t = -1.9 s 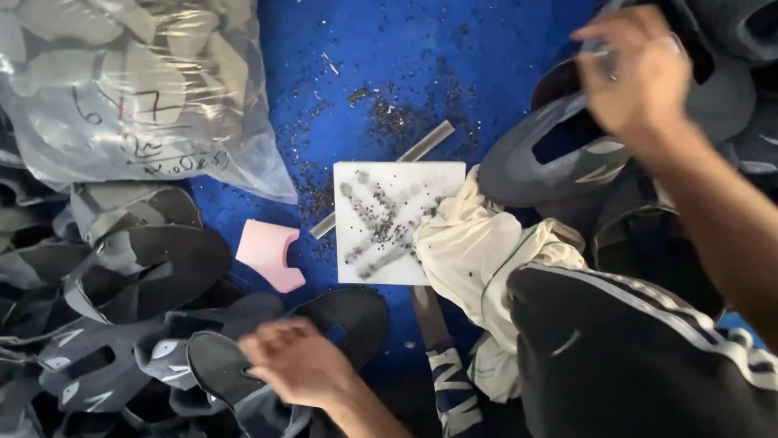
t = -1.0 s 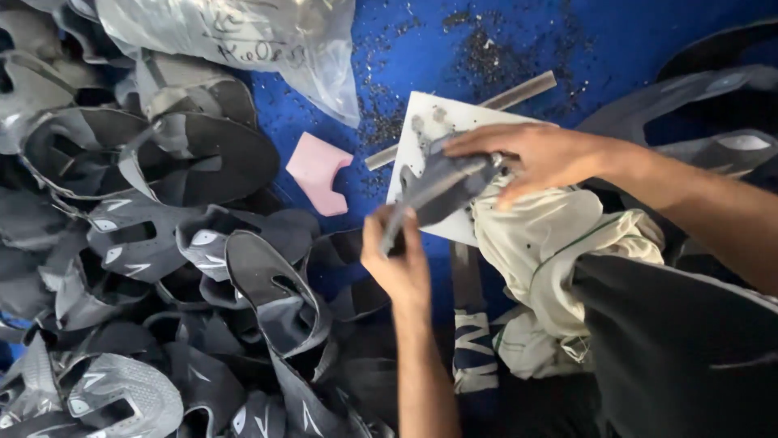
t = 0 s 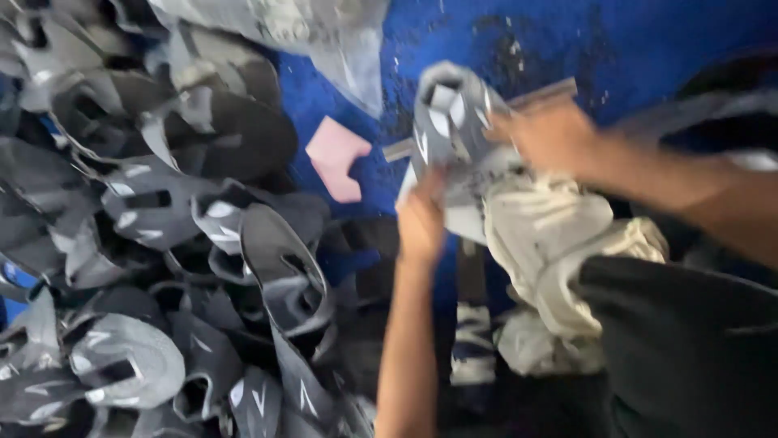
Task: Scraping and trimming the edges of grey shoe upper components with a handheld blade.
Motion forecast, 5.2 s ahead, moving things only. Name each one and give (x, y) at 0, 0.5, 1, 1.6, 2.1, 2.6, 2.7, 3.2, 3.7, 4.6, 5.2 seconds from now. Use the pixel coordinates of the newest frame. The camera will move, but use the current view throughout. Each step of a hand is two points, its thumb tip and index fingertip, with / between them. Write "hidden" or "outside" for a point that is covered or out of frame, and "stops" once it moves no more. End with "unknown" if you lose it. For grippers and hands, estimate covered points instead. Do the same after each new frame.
grey shoe upper: (455, 131) (449, 126) (498, 57) (466, 130) (469, 157) (462, 148) (469, 145) (475, 145) stops
flat metal blade with wrapped handle: (472, 314) (472, 314) (472, 314) (472, 314) (472, 314) (472, 314) (472, 314) (473, 314) (477, 219) (444, 238) (413, 247)
small metal punch: (570, 124) (588, 111) (607, 105) hidden hidden (531, 125) (537, 101) (484, 132) (484, 118) (484, 95) (475, 93)
white square cutting board: (462, 189) (504, 166) (490, 163) (487, 179) stops
left hand: (439, 196)/(443, 173) (429, 200)/(406, 174) (434, 181)/(409, 161) (447, 168)/(448, 142) (470, 233)/(476, 194) (493, 254)/(478, 221) (504, 292)/(467, 256) (499, 342)/(455, 299) (493, 255)/(466, 252) (482, 253)/(458, 254) (474, 251)/(444, 247)
right hand: (527, 146)/(493, 129) (566, 119)/(563, 100) (577, 110)/(583, 104) (522, 121)/(491, 100) (546, 170)/(509, 157) (515, 139)/(511, 130) (521, 119)/(518, 116) (479, 139)/(476, 139) (491, 159)/(470, 150) (472, 111)/(468, 115) (467, 95)/(464, 99)

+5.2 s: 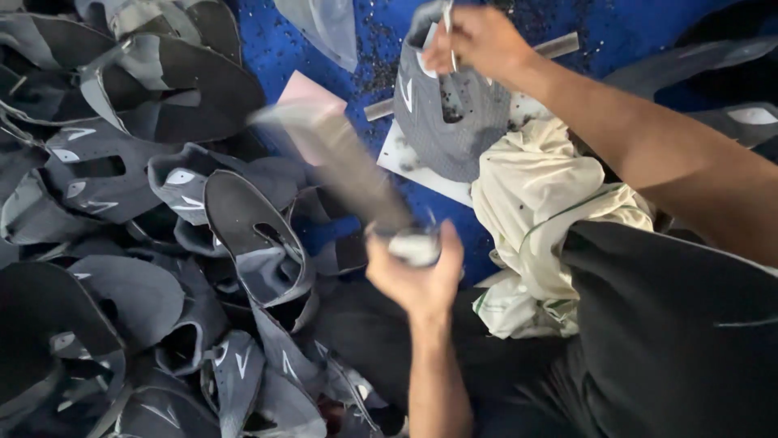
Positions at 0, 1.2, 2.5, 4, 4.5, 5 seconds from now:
grey shoe upper: (451, 100) (451, 100) (451, 100) (451, 100) (470, 56) hidden
grey shoe upper: (711, 88) (711, 88) (711, 88) (711, 88) outside (651, 22)
flat metal blade with wrapped handle: (383, 213) (398, 222) (310, 269) (418, 236) (466, 264) (466, 264)
small metal punch: (451, 36) (418, 68) (425, 57) (443, 20) (647, 75) hidden
left hand: (447, 218)/(416, 214) (444, 230)/(420, 234) (426, 235)/(404, 245) (456, 253)/(427, 250) (427, 73)/(394, 62) (415, 183)/(335, 155)
right hand: (442, 38)/(439, 44) (421, 69)/(417, 76) (421, 66)/(416, 71) (437, 31)/(430, 33) (624, 87)/(615, 77) (616, 70)/(606, 56)

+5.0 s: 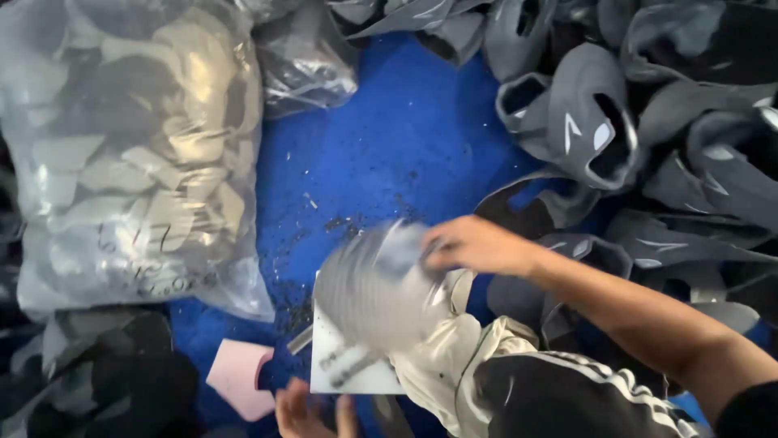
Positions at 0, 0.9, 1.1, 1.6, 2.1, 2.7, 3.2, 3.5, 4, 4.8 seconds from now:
grey shoe upper: (383, 286) (326, 301) (339, 316) stops
flat metal blade with wrapped handle: (391, 416) (391, 416) (391, 416) (391, 416) outside (340, 412) (356, 365) outside outside (345, 360)
small metal punch: hidden hidden hidden (361, 273) (354, 290) (351, 270) (345, 268) (342, 266) (340, 258) (343, 259)
left hand: (348, 397)/(274, 403) (323, 337)/(323, 312) (360, 369)/(360, 336) (426, 422)/(386, 394) outside (395, 409)/(373, 414) (394, 382)/(372, 388) (356, 412)/(329, 437) (364, 398)/(348, 416) (388, 369)/(364, 374)
right hand: (433, 271)/(427, 263) (373, 261)/(339, 258) (413, 296)/(393, 300) (364, 289)/(363, 283) (354, 292)/(356, 294) (345, 270)/(345, 277) (358, 288)/(355, 288) (338, 271)/(334, 279) (333, 256)/(334, 261) (344, 249)/(341, 263)

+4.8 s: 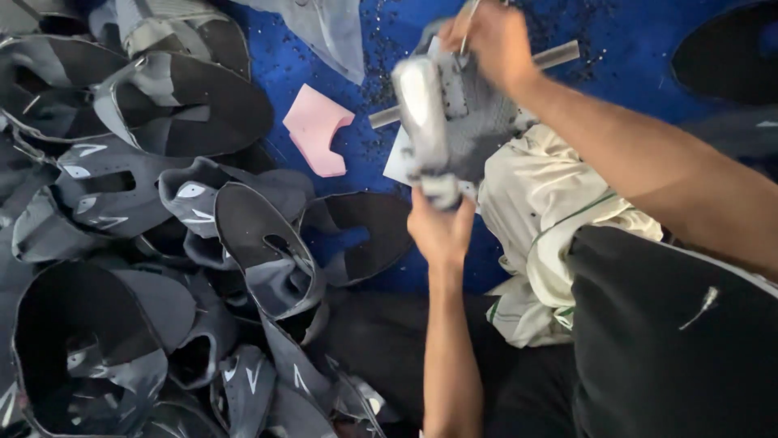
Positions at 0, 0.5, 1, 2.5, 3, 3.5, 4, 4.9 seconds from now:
grey shoe upper: (472, 103) (472, 103) (472, 103) (472, 103) (472, 103) (523, 44) hidden hidden
grey shoe upper: (735, 51) (735, 51) (735, 51) (735, 51) (735, 51) outside (476, 107) (448, 106)
flat metal blade with wrapped handle: (430, 158) (348, 401) (289, 286) (274, 264) (455, 283) (460, 290) stops
small metal punch: (468, 27) (423, 85) (417, 66) (417, 32) outside (762, 8) (589, 57) hidden
left hand: (468, 187)/(438, 181) (430, 360)/(361, 323) (423, 233)/(390, 234) (406, 233)/(373, 242) (463, 309)/(444, 314) (445, 52)/(438, 29) (481, 195)/(387, 131) (446, 189)/(450, 154)
right hand: (475, 11)/(463, 32) (421, 91)/(415, 96) (415, 67)/(413, 72) (407, 17)/(406, 27) outside (712, 32)/(706, 19) (563, 71)/(565, 48) (513, 144)/(488, 122)

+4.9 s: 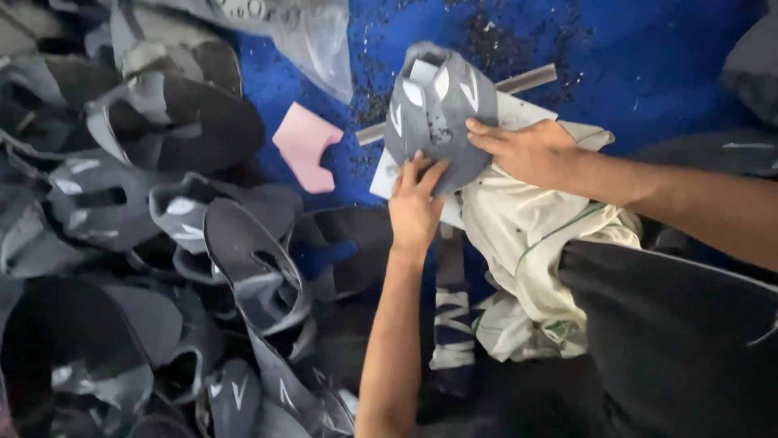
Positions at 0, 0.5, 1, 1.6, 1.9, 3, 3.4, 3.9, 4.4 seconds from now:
grey shoe upper: (440, 119) (453, 110) stops
flat metal blade with wrapped handle: (452, 304) (452, 304) (452, 304) (455, 281) (436, 289) (450, 201) (320, 339) (384, 215) (412, 193)
small metal punch: hidden hidden (590, 47) (469, 94) (463, 100) (460, 116) (466, 66) (467, 51) (473, 23)
white square cutting board: (459, 164) (475, 156) (490, 157) (467, 146) stops
left hand: (439, 199)/(442, 165) (404, 171)/(385, 155) (424, 140)/(394, 124) (474, 302)/(433, 268) (467, 314)/(420, 275) (478, 210)/(450, 202) (454, 264)/(400, 264) (461, 228)/(424, 228) (461, 208)/(433, 205)
right hand: (503, 156)/(478, 134) (522, 119)/(508, 101) (566, 62)/(559, 63) (462, 92)/(458, 96) (463, 111)/(460, 112) (473, 118)/(446, 113) (459, 65)/(451, 72) (459, 46)/(455, 53) (467, 8)/(465, 20)

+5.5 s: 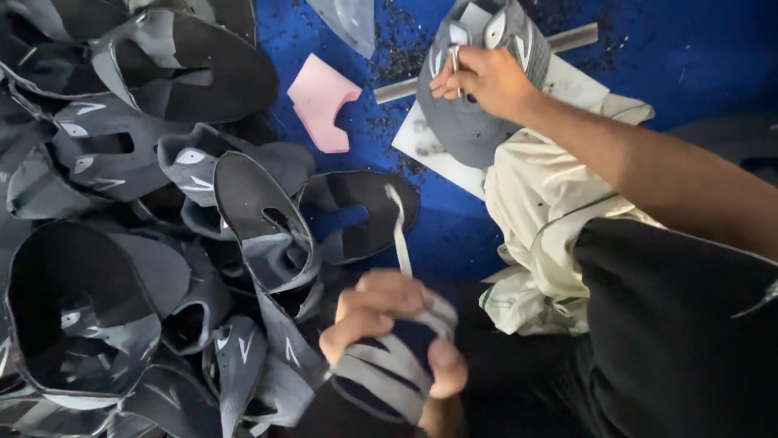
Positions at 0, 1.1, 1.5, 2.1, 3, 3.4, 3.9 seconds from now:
flat metal blade with wrapped handle: (371, 383) (339, 318) (431, 172) (421, 173) (457, 281) (456, 273) (455, 262)
small metal punch: (457, 71) (458, 39) (465, 16) outside (492, 117) (496, 111) outside
left hand: (446, 309)/(386, 295) (431, 239)/(389, 243) (470, 194)/(445, 194) (461, 188)/(437, 181) (479, 310)/(434, 295) (480, 181)/(484, 140) (482, 292)/(434, 264)
right hand: (452, 73)/(448, 79) (454, 42)/(448, 47) (459, 14)/(452, 24) (448, 0)/(444, 13) (481, 131)/(486, 101) (489, 118)/(488, 98) outside

